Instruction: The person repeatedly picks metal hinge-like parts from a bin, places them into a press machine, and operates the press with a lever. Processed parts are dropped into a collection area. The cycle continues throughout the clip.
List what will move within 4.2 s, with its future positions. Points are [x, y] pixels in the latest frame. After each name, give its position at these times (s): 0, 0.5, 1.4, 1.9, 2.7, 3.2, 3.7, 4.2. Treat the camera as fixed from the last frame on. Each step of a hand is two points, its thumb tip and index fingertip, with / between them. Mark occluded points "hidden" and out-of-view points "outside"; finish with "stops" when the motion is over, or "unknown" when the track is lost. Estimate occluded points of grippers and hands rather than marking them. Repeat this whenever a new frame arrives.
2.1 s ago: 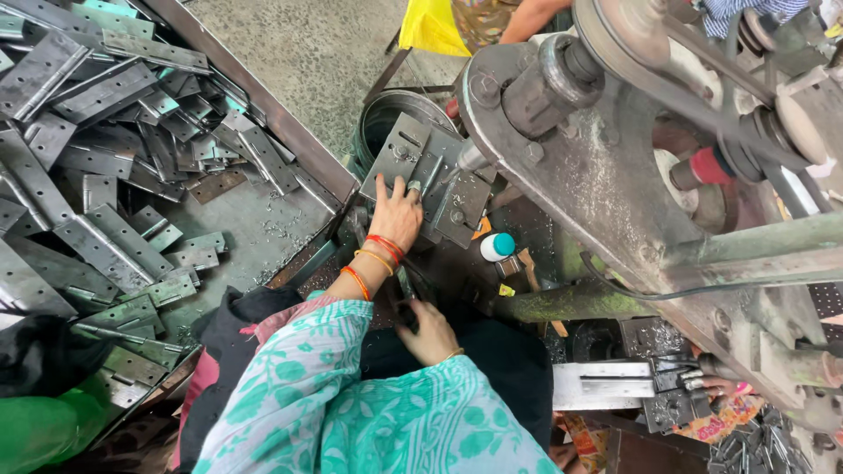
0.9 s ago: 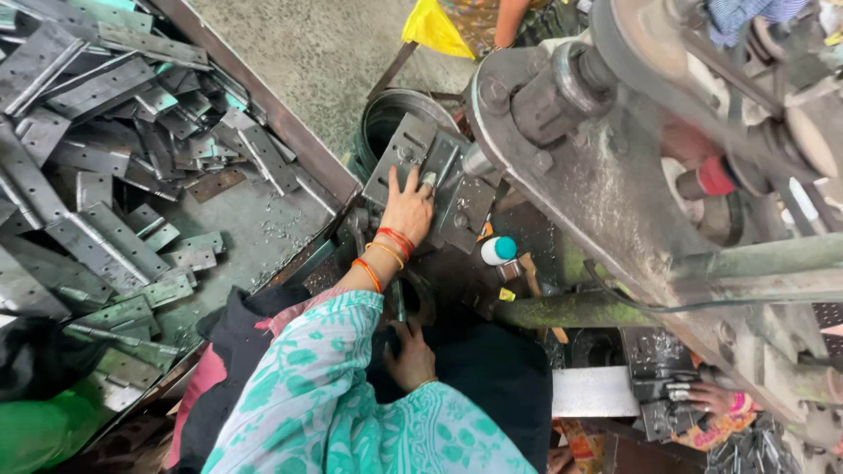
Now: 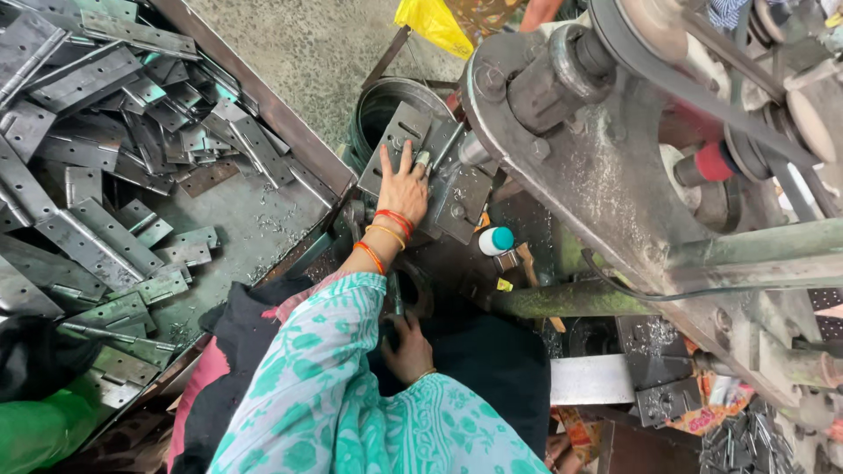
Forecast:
metal lever with black grip: [394, 332] [397, 322] [419, 326] [419, 326] [409, 319] [395, 340] [404, 316] [405, 315]
steel hinge with holes: [444, 153] [426, 184] [426, 221] [425, 216] [424, 192] [426, 194] [430, 179] [429, 176]
left hand: [426, 191]/[423, 173] [406, 229]/[397, 224] [403, 217]/[410, 204] [399, 209]/[406, 178] [404, 224]/[404, 210] [406, 223]/[407, 205] [412, 208]/[412, 199] [413, 209]/[408, 201]
right hand: [383, 342]/[388, 319] [389, 337]/[393, 306] [445, 263]/[468, 236] [432, 254]/[438, 241] [400, 332]/[404, 301] [382, 347]/[390, 318] [397, 331]/[404, 305] [399, 327]/[404, 301]

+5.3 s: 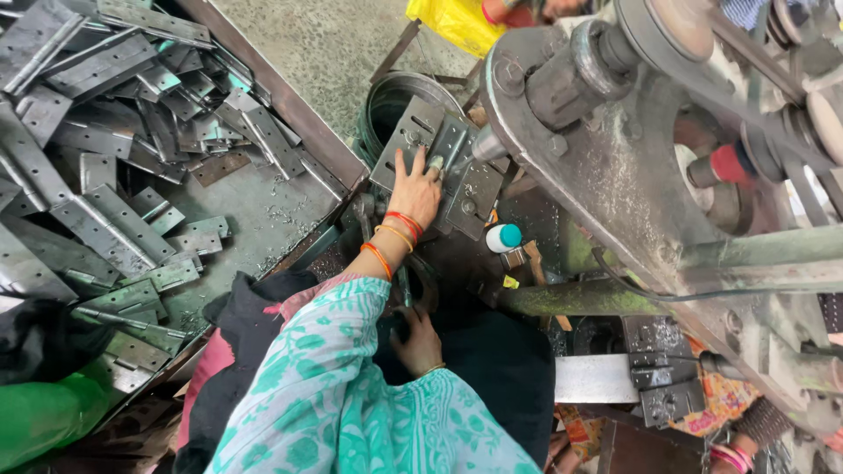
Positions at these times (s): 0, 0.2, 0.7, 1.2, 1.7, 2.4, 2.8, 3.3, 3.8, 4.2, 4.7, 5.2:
metal lever with black grip: [402, 327] [409, 316] [403, 319] [429, 294] [430, 291] [418, 294] [418, 293] [417, 294] [419, 294] [419, 293] [407, 319] [417, 298]
steel hinge with holes: [453, 153] [457, 148] [455, 141] [380, 150] [119, 222] [100, 195] stops
steel hinge with holes: [115, 230] [115, 230] [115, 230] [115, 230] [194, 224] [300, 215] [449, 159] [445, 162] [446, 152] [449, 153] [453, 144] [453, 145]
left hand: [435, 190]/[437, 176] [435, 198]/[436, 181] [436, 180]/[435, 160] [402, 168]/[394, 152] [146, 242]/[113, 221] [291, 182]/[291, 139] [408, 192]/[423, 162] [410, 228]/[408, 216] [416, 212]/[412, 203] [408, 218]/[412, 202] [415, 211]/[420, 190] [419, 202]/[417, 192]
right hand: [392, 332]/[399, 305] [400, 326]/[406, 299] [396, 328]/[404, 302] [424, 302]/[428, 277] [418, 298]/[422, 274] [410, 299]/[415, 276] [410, 300]/[416, 277] [408, 305]/[413, 277] [409, 306]/[414, 276] [408, 305]/[413, 276] [395, 328]/[403, 297] [408, 308]/[413, 282]

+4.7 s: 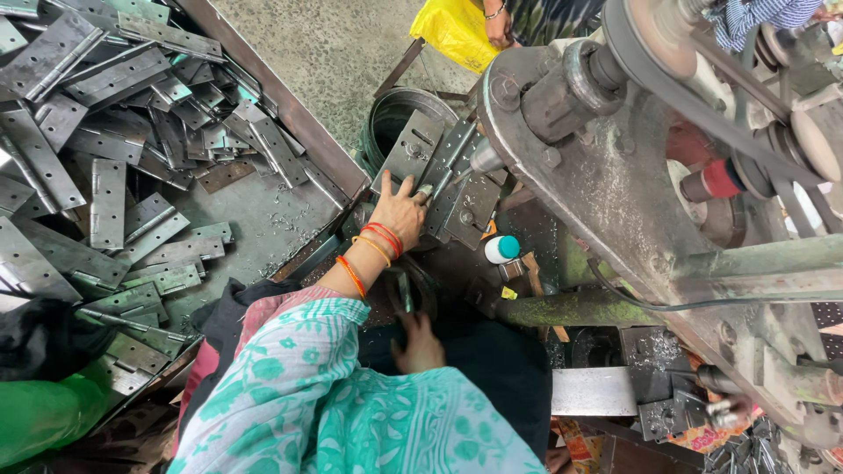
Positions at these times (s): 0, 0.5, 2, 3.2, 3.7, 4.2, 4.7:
metal lever with black grip: [404, 333] [415, 312] [414, 306] [402, 329] [417, 310] [412, 310] [401, 327]
left hand: [415, 227]/[420, 206] [419, 217]/[417, 208] [427, 205]/[423, 199] [430, 203]/[433, 190] [436, 192]/[436, 176] [429, 194]/[428, 179] [428, 186]/[430, 175]
right hand: [393, 342]/[401, 312] [406, 322]/[411, 296] [407, 317]/[413, 292] [395, 339]/[403, 314] [409, 323]/[414, 299] [402, 320]/[408, 294] [393, 337]/[398, 313]

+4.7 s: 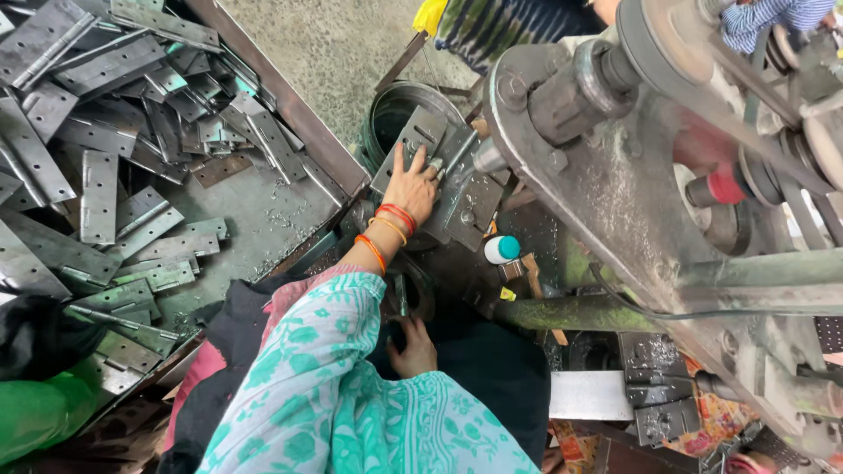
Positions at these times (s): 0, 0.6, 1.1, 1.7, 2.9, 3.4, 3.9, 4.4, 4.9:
metal lever with black grip: [398, 333] [408, 317] [420, 313] [427, 316] [441, 332] [426, 322] [409, 337] [405, 345] [415, 322]
steel hinge with holes: [454, 159] [440, 189] [446, 211] [447, 210] [448, 226] [446, 211] [449, 206] [452, 194] [448, 190]
left hand: [429, 190]/[432, 178] [415, 233]/[412, 223] [419, 246]/[419, 232] [421, 241]/[426, 224] [432, 233]/[441, 198] [421, 237]/[434, 219] [426, 233]/[435, 214] [428, 221]/[436, 201] [430, 213]/[433, 201]
right hand: [389, 343]/[395, 319] [397, 327]/[405, 304] [411, 326]/[418, 306] [416, 327]/[423, 304] [445, 270]/[454, 255] [416, 337]/[426, 311] [401, 357]/[410, 322] [394, 358]/[408, 326] [404, 338]/[414, 311]

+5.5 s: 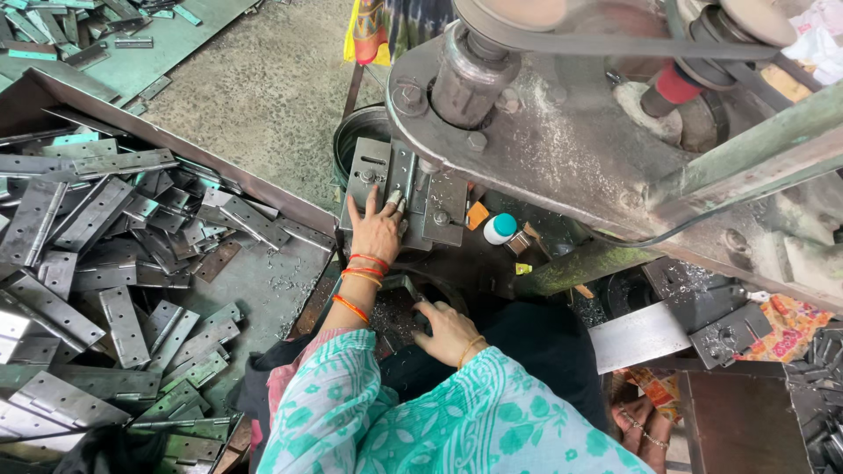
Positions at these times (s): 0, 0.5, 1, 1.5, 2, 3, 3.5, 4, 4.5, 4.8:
metal lever with black grip: [421, 317] [425, 332] [424, 348] [421, 316] [422, 348] [425, 311] [424, 312] [426, 318] [412, 321] [412, 319]
steel hinge with holes: hidden hidden hidden hidden hidden hidden hidden hidden [219, 336] [290, 274]
left hand: [400, 225]/[401, 203] [402, 225]/[402, 204] [403, 227]/[402, 203] [399, 219]/[395, 201] [402, 213]/[399, 190] [227, 355]/[226, 334] [233, 357]/[232, 341] [224, 358]/[227, 327] [224, 332]/[235, 306] [279, 250]/[288, 222]
right hand: [417, 337]/[418, 309] [419, 347]/[419, 316] [419, 363]/[421, 331] [418, 335]/[419, 307] [417, 359]/[416, 332] [415, 325]/[415, 303] [414, 324]/[414, 303] [418, 331]/[417, 306] [406, 336]/[406, 312] [406, 335]/[408, 311]

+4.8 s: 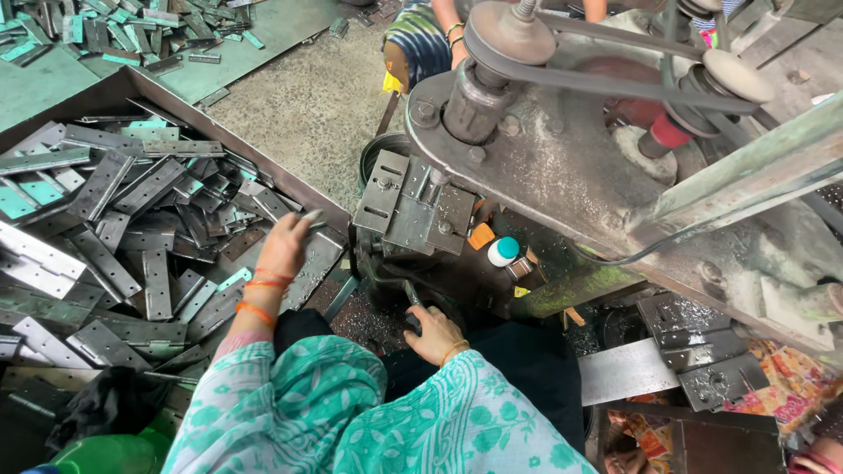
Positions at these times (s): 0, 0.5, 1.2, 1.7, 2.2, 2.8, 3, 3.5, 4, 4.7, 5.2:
metal lever with black grip: [414, 321] [415, 323] [415, 324] [415, 328] [415, 332] [414, 348] [412, 350] [415, 330] [417, 327] [416, 331] [409, 353]
steel hinge with holes: [310, 261] [407, 228] [419, 196] [419, 192] [419, 188] [423, 191] [423, 188] [418, 185] [419, 198] [425, 190] [425, 187]
left hand: [303, 238]/[315, 214] [405, 264]/[413, 255] [387, 247]/[408, 235] [391, 242]/[409, 230] [407, 248]/[408, 223] [402, 250]/[407, 231] [401, 247]/[404, 235] [407, 232]/[405, 226] [410, 231]/[407, 227] [412, 226]/[412, 212] [414, 214]/[413, 201]
right hand: [406, 335]/[411, 313] [408, 339]/[413, 314] [406, 338]/[412, 311] [408, 343]/[413, 316] [407, 346]/[411, 320] [407, 358]/[412, 331] [405, 366]/[408, 337] [409, 345]/[411, 319] [411, 344]/[415, 315] [408, 345]/[413, 319] [401, 361]/[403, 336]

